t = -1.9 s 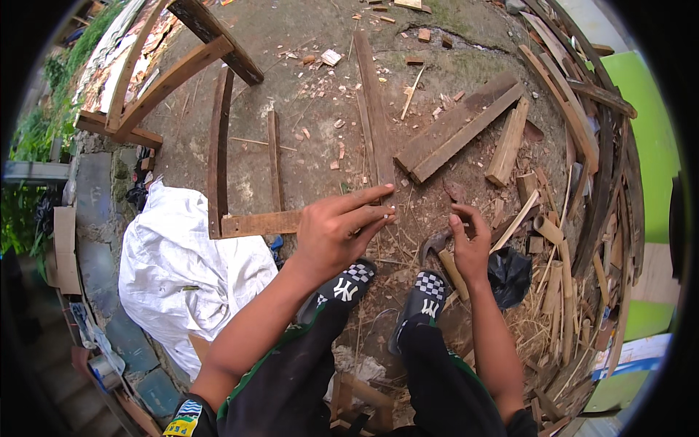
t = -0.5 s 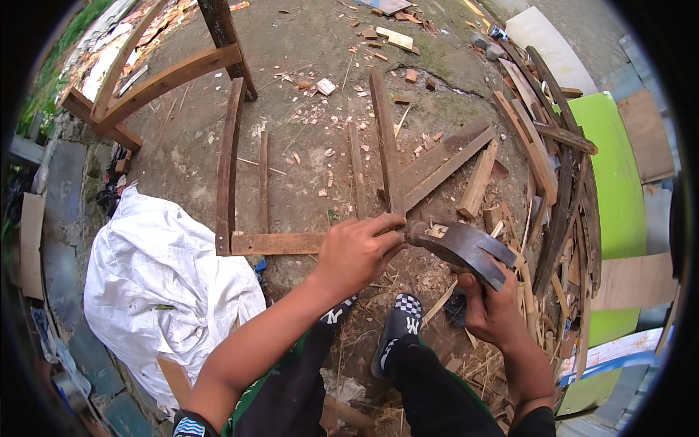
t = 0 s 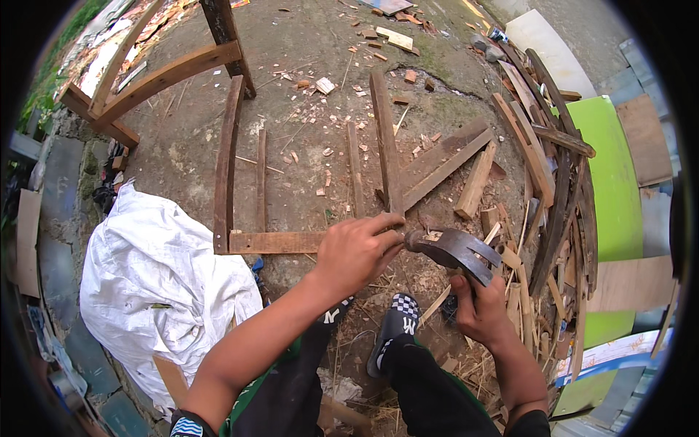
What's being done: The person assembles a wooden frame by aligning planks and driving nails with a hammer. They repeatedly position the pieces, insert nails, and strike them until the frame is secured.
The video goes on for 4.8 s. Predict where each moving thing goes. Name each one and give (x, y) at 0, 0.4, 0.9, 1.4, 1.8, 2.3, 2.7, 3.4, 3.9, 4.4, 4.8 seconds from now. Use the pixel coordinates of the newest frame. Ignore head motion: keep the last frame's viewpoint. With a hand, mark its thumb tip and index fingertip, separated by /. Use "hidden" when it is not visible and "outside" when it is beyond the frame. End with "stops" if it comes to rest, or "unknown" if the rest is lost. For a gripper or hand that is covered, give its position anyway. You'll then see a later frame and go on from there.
claw hammer with wooden handle: (459, 256) (460, 262) (477, 278) (479, 255) (478, 262) (459, 271) (433, 310) (429, 303) (466, 281) (472, 266) (460, 269)
left hand: (399, 248)/(396, 241) (395, 253)/(397, 238) (392, 252)/(395, 239) (396, 226)/(388, 193) (416, 193)/(393, 185) (408, 194)/(393, 184) stops
right hand: (456, 286)/(454, 264) (458, 285)/(453, 271) (456, 292)/(452, 273) (465, 275)/(462, 267) (465, 284)/(463, 277) (450, 289)/(446, 283) (431, 301)/(434, 284) (430, 295)/(429, 281) (452, 300)/(448, 283) (463, 284)/(458, 269) (452, 297)/(443, 271)

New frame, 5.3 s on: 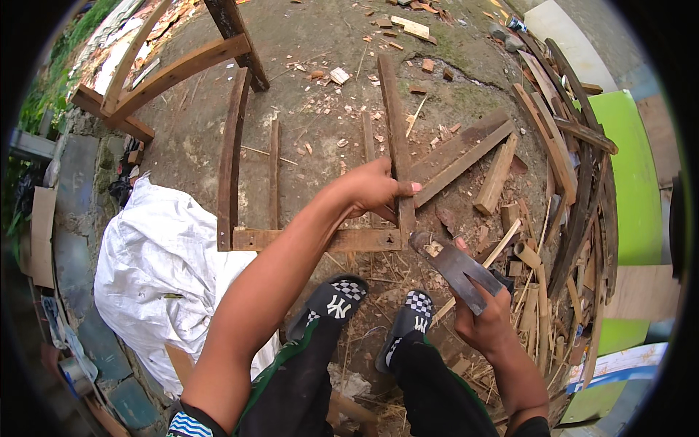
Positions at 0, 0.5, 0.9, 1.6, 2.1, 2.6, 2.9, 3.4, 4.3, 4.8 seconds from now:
claw hammer with wooden handle: (461, 271) (494, 278) (494, 281) (465, 262) (502, 281) (459, 280) (510, 317) (448, 258) (507, 273) (472, 246)
right hand: (455, 296)/(457, 252) (463, 292)/(458, 266) (455, 295)/(457, 267) (457, 282)/(456, 262) (458, 294)/(456, 264) (450, 288)/(450, 270) (455, 289)/(455, 270) (444, 284)/(443, 261) (465, 284)/(463, 255) (456, 259)/(459, 252)

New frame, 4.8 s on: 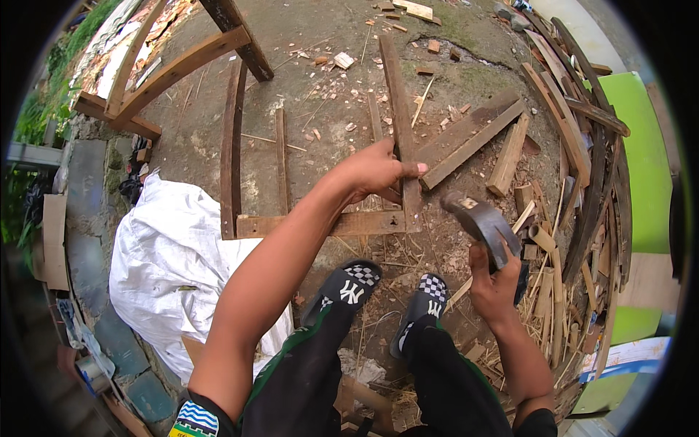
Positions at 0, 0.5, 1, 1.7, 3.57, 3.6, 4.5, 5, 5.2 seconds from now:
four-legged wooden stool frame: (319, 205) (320, 206) (325, 212) (337, 175) (345, 190) (345, 187) (334, 175) stops
claw hammer with wooden handle: (485, 229) (461, 244) hidden hidden (408, 281) stops
left hand: (430, 162)/(410, 153) (190, 164)/(202, 165) (233, 180)/(252, 196) (276, 225)/(273, 213) (302, 239)/(288, 234) (299, 237)/(286, 232) (287, 220)/(279, 218) (300, 234)/(282, 219) (299, 235)/(281, 220)
right hand: (469, 243)/(472, 236) (465, 249)/(471, 243) (396, 154)/(401, 151) (404, 190)/(413, 178) (396, 245)/(400, 231) (394, 244)/(398, 229) (386, 229)/(389, 215) (388, 232)/(390, 216) (385, 235)/(384, 212)

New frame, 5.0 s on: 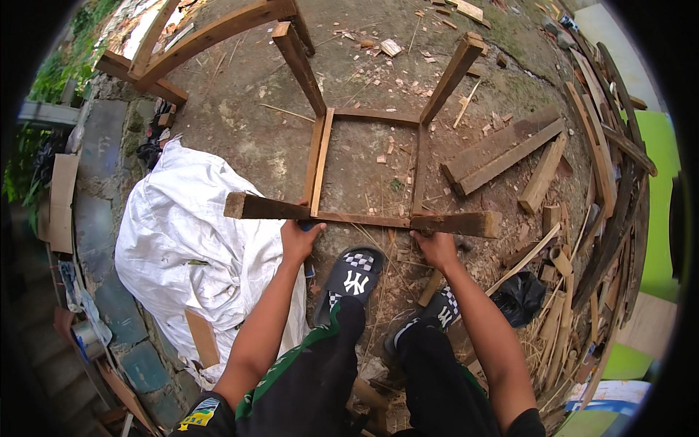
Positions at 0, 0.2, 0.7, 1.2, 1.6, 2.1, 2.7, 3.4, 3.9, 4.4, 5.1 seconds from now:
four-legged wooden stool frame: (368, 165) (369, 165) (366, 165) (370, 165) (367, 164) (371, 164) (371, 166) (367, 162) (367, 145) (358, 148) (352, 158)
claw hammer with wooden handle: (433, 286) (433, 286) (433, 286) (433, 286) (433, 286) (433, 286) (433, 286) (433, 286) (433, 286) (433, 286) (443, 254)
left hand: (324, 221)/(306, 203) (322, 222)/(305, 205) (320, 223)/(304, 210) (314, 215)/(302, 202) (314, 214)/(302, 203) (311, 226)/(303, 208) (314, 215)/(297, 202) (315, 207)/(303, 205) (308, 203)/(287, 182) (276, 124)/(290, 122) (362, 170)/(300, 136)
right hand: (414, 232)/(418, 215) (410, 234)/(413, 211) (408, 233)/(410, 211) (412, 232)/(425, 209) (412, 234)/(422, 211) (422, 239)/(428, 208) (410, 236)/(423, 208) (410, 229)/(424, 206) (419, 213)/(422, 200) (395, 218)/(384, 207) (434, 246)/(450, 252)

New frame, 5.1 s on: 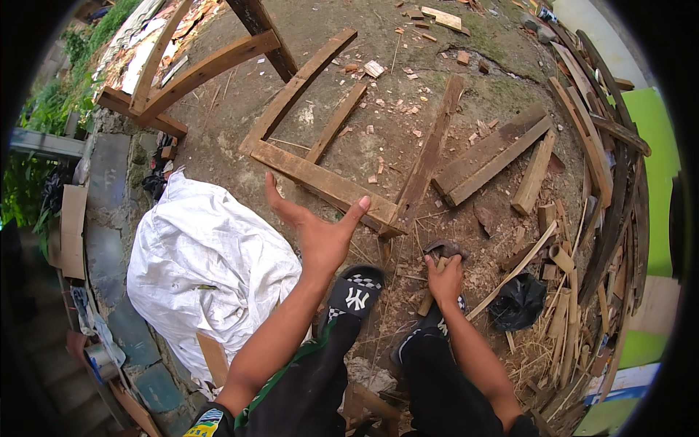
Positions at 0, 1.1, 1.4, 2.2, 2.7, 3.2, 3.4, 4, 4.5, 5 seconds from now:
four-legged wooden stool frame: (336, 184) (328, 196) (329, 195) (330, 192) (331, 189) (358, 204) (352, 203) (338, 205) (364, 201) (345, 178)
claw hammer with wooden handle: (440, 264) (456, 265) (422, 260) (477, 250) (475, 227) (511, 229) (506, 241) (288, 234) (270, 245) (276, 245)
left hand: (347, 193)/(288, 168) (373, 198)/(353, 214) (375, 195)/(353, 211) (279, 141)/(301, 150) (263, 134)/(274, 142) (264, 189)/(282, 191) (261, 174)/(290, 177) (273, 176)/(292, 160) (279, 178)/(294, 157) (275, 177)/(288, 154)
right hand: (431, 258)/(448, 262) (443, 288)/(436, 302) (428, 282)/(432, 298) (471, 255)/(458, 269) (466, 240)/(463, 253) (501, 239)/(490, 248) (490, 257)/(480, 256) (303, 278)/(302, 257) (292, 262)/(293, 242) (299, 272)/(274, 237)

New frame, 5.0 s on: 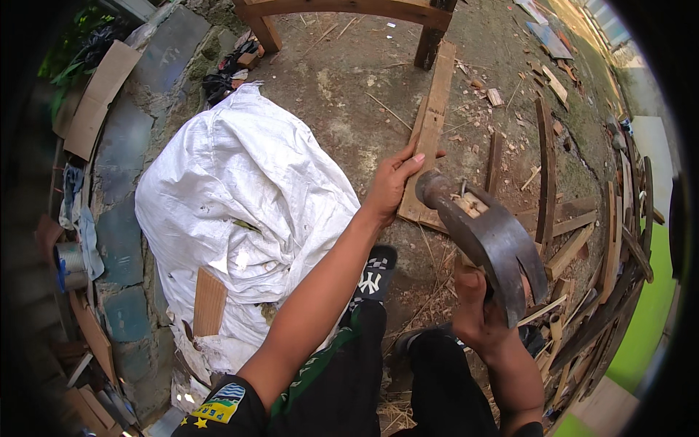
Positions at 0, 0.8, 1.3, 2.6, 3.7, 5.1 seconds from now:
four-legged wooden stool frame: (475, 191) (472, 216) (463, 212) (484, 195) stops
claw hammer with wooden handle: (485, 243) (499, 299) (477, 270) (486, 293) stops
left hand: (423, 155)/(431, 138) (406, 195)/(419, 187) (366, 187)/(388, 176) unknown
right hand: (454, 268)/(453, 226) (485, 304)/(482, 313) (478, 282)/(485, 272) outside (419, 428)/(429, 429) (429, 421)/(431, 422)

